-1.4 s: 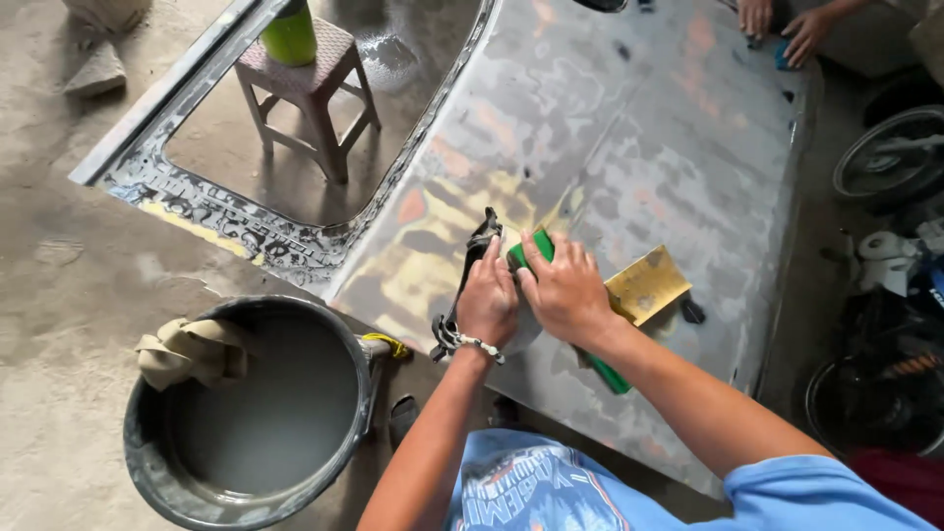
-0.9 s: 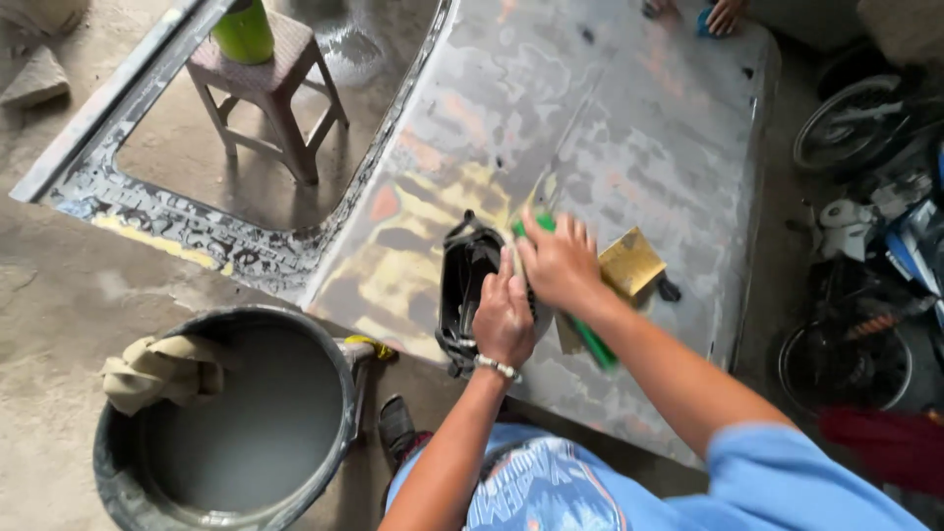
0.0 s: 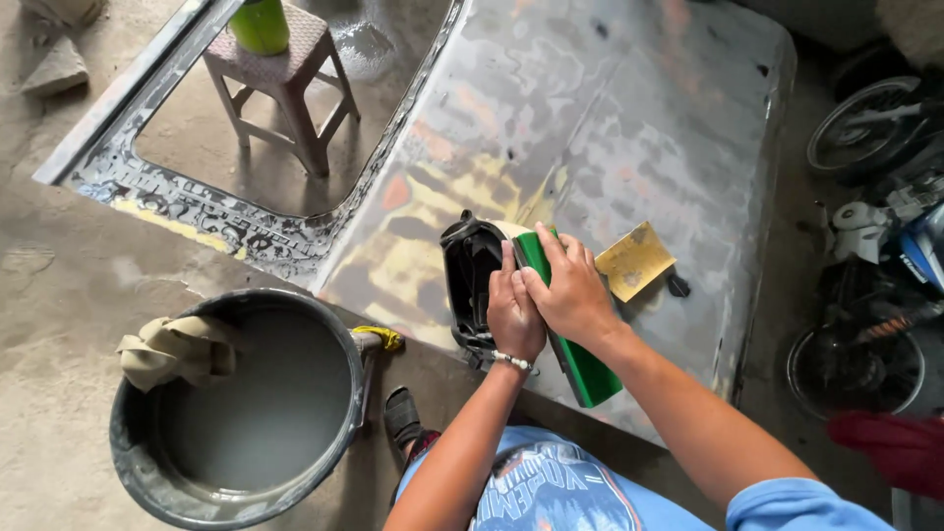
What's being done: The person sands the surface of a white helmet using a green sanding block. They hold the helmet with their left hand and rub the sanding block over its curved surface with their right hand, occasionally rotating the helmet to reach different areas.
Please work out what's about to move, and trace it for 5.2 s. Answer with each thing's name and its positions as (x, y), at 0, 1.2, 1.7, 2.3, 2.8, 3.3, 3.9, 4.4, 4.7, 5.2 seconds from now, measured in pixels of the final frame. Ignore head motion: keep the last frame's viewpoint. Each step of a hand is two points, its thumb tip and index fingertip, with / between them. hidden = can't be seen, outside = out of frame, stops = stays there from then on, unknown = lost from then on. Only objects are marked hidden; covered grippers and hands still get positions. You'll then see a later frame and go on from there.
green sanding block with sandpaper: (566, 319) (572, 297) (576, 306) (576, 300) (578, 298) (575, 309) (584, 311) (559, 322) (556, 319) (549, 284)
left hand: (519, 273)/(506, 243) (551, 283)/(515, 248) (541, 274)/(521, 240) (535, 270)/(512, 236) (511, 264)/(510, 240) (530, 267)/(503, 243) (529, 272)/(519, 245) (517, 270)/(508, 242) stops
right hand: (528, 274)/(542, 225) (552, 255)/(560, 214) (556, 273)/(573, 224) (547, 270)/(564, 226) (528, 300)/(568, 214) (545, 282)/(557, 232) (538, 285)/(541, 238) (525, 273)/(539, 223) (521, 269)/(536, 226) (522, 235)/(539, 198)

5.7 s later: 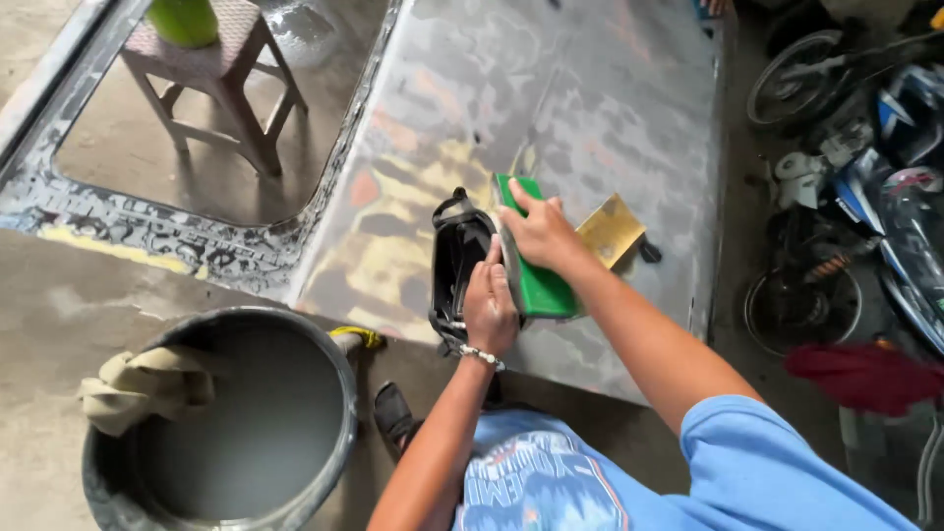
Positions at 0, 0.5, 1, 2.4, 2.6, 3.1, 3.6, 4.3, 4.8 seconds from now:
white helmet with black interior: (470, 271) (475, 279) (477, 282) (486, 285) (485, 286) (491, 285) (494, 290) (514, 273) (511, 263)
green sanding block with sandpaper: (535, 248) (540, 290) (546, 301) (558, 323) (544, 268) (550, 283) (555, 294) (564, 257) (573, 276)
left hand: (499, 266)/(498, 240) (493, 262)/(489, 235) (499, 268)/(498, 240) (504, 297)/(502, 265) (508, 297)/(505, 265) (523, 310)/(517, 276) (521, 324)/(521, 290) (523, 311)/(521, 278) (537, 285)/(528, 259)
right hand: (512, 225)/(525, 191) (501, 257)/(509, 215) (512, 252)/(523, 209) (519, 281)/(521, 236) (519, 241)/(528, 210) (515, 269)/(522, 227) (528, 262)/(531, 226) (541, 224)/(543, 188) (548, 243)/(559, 206)

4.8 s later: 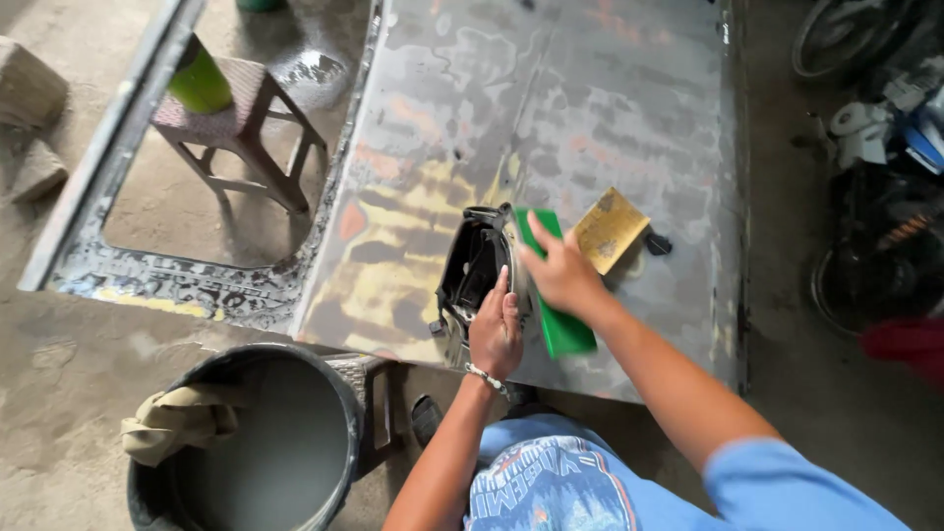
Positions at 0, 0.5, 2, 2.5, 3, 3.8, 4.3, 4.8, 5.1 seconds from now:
green sanding block with sandpaper: (555, 282) (542, 297) (576, 295) (580, 300) (570, 286) (574, 285) (573, 290) (576, 286) (571, 278)
left hand: (510, 296)/(504, 270) (504, 294)/(497, 264) (509, 289)/(504, 263) (509, 296)/(505, 267) (509, 296)/(503, 267) (506, 292)/(501, 263) (504, 279)/(500, 253) (509, 274)/(504, 250) (500, 260)/(494, 238)
right hand: (523, 252)/(535, 212) (506, 266)/(516, 222) (531, 266)/(530, 229) (518, 289)/(514, 252) (523, 277)/(521, 241) (526, 272)/(528, 235) (528, 258)/(529, 222) (531, 255)/(533, 219) (522, 257)/(525, 218)

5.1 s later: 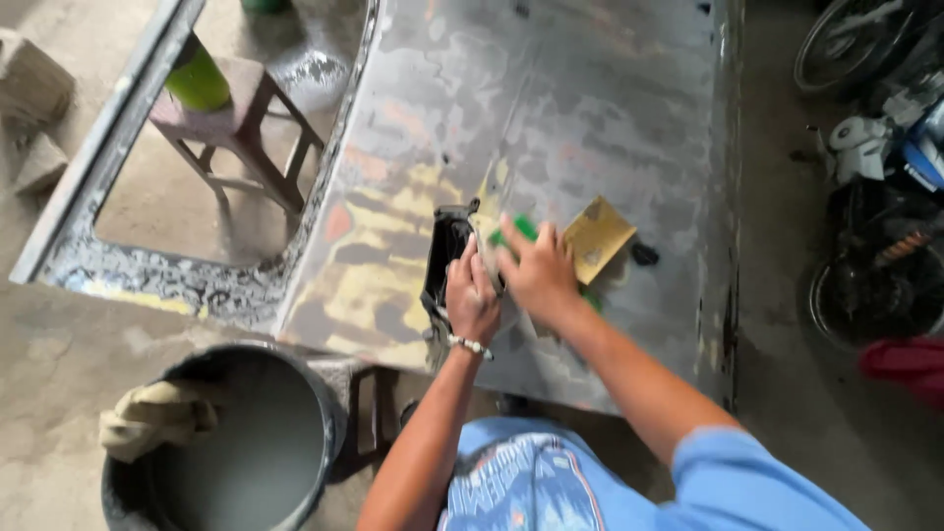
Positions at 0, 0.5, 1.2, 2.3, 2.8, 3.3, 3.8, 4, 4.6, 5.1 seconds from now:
green sanding block with sandpaper: (549, 277) (552, 278) (547, 298) (538, 258) (541, 290) (540, 299) (545, 296) (542, 296) (539, 293) (533, 271)
left hand: (477, 259)/(473, 237) (479, 268)/(473, 245) (479, 266)/(463, 240) (481, 291)/(462, 259) (475, 286)/(451, 259) (498, 277)/(464, 252) (507, 292)/(466, 249) (512, 290)/(461, 248) (489, 257)/(464, 242) (476, 239)/(454, 215)
right hand: (500, 256)/(503, 217) (509, 238)/(516, 205) (499, 265)/(503, 226) (497, 219)/(508, 189) (507, 240)/(512, 214) (512, 263)/(531, 221) (515, 253)/(529, 221) (518, 251)/(530, 219) (510, 255)/(522, 217) (504, 235)/(515, 199)

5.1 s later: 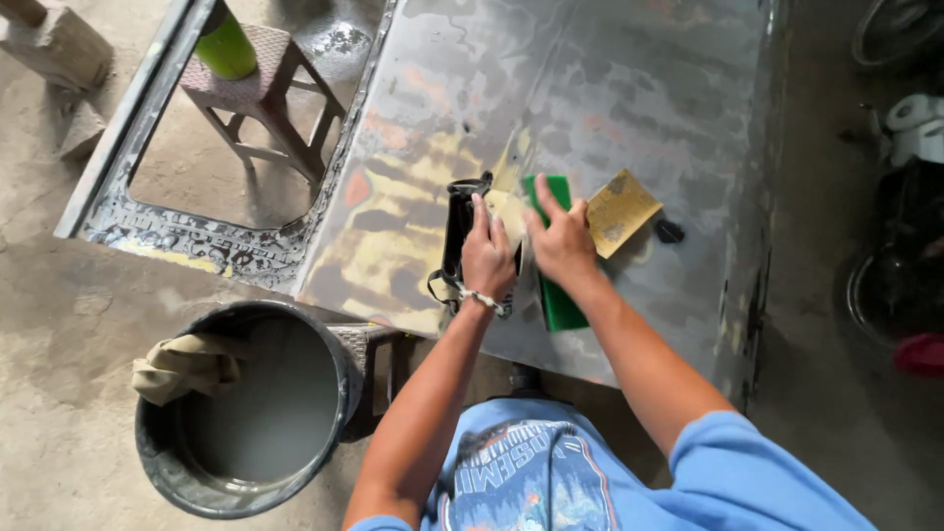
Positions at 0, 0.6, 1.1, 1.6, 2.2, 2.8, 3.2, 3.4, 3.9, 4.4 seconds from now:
green sanding block with sandpaper: (556, 252) (544, 235) (538, 297) (556, 238) (553, 242) (550, 245) (564, 219) (559, 235) (543, 234) (538, 269)
left hand: (498, 218)/(477, 193) (487, 206)/(468, 186) (479, 210)/(461, 192) (492, 215)/(476, 194) (492, 222)/(475, 198) (490, 228)/(473, 203) (471, 230)/(455, 204) (469, 228)/(461, 205) (481, 229)/(472, 213) (490, 254)/(479, 231)
right hand: (527, 214)/(541, 177) (516, 192)/(532, 159) (505, 258)/(515, 216) (526, 196)/(543, 162) (524, 201)/(542, 165) (520, 205)/(536, 165) (537, 176)/(558, 142) (537, 189)/(554, 159) (514, 222)/(517, 201) (496, 245)/(501, 203)

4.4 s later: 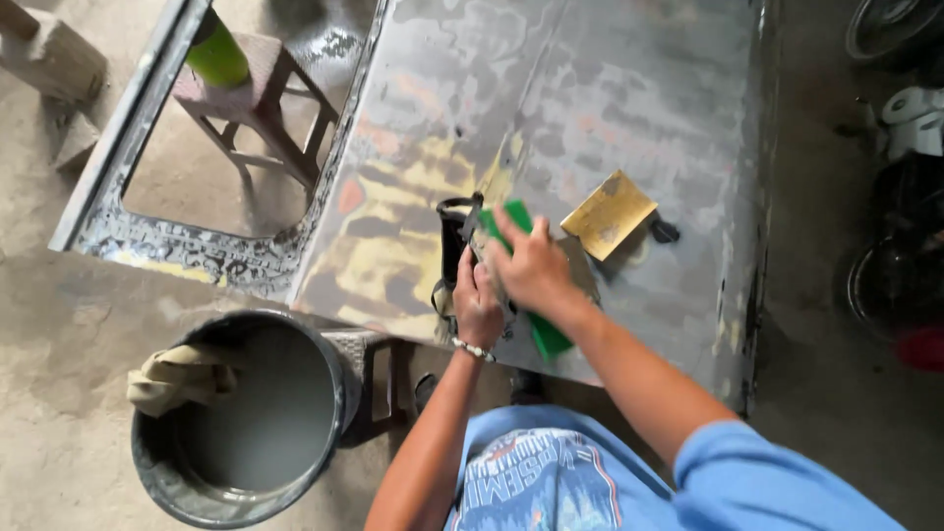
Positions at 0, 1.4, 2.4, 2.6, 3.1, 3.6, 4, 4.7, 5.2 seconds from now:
white helmet with black interior: (479, 270) (485, 288) (466, 279) (469, 285) (471, 287) (473, 287) (472, 282) (478, 268) (477, 274)
green sanding block with sandpaper: (528, 280) (539, 271) (548, 274) (553, 262) (550, 278) (553, 279) (554, 268) (565, 290) (556, 302)
left hand: (480, 266)/(469, 243) (485, 276)/(481, 257) (479, 277)/(475, 250) (479, 276)/(475, 253) (480, 274)/(477, 253) (482, 272)/(479, 250) (482, 269)/(480, 249) (490, 250)/(483, 231) (487, 268)/(481, 244)
right hand: (486, 257)/(490, 215) (496, 255)/(489, 209) (499, 281)/(493, 239) (498, 251)/(497, 216) (497, 256)/(498, 221) (503, 243)/(505, 208) (508, 254)/(511, 220) (513, 269)/(515, 237) (504, 259)/(508, 225)

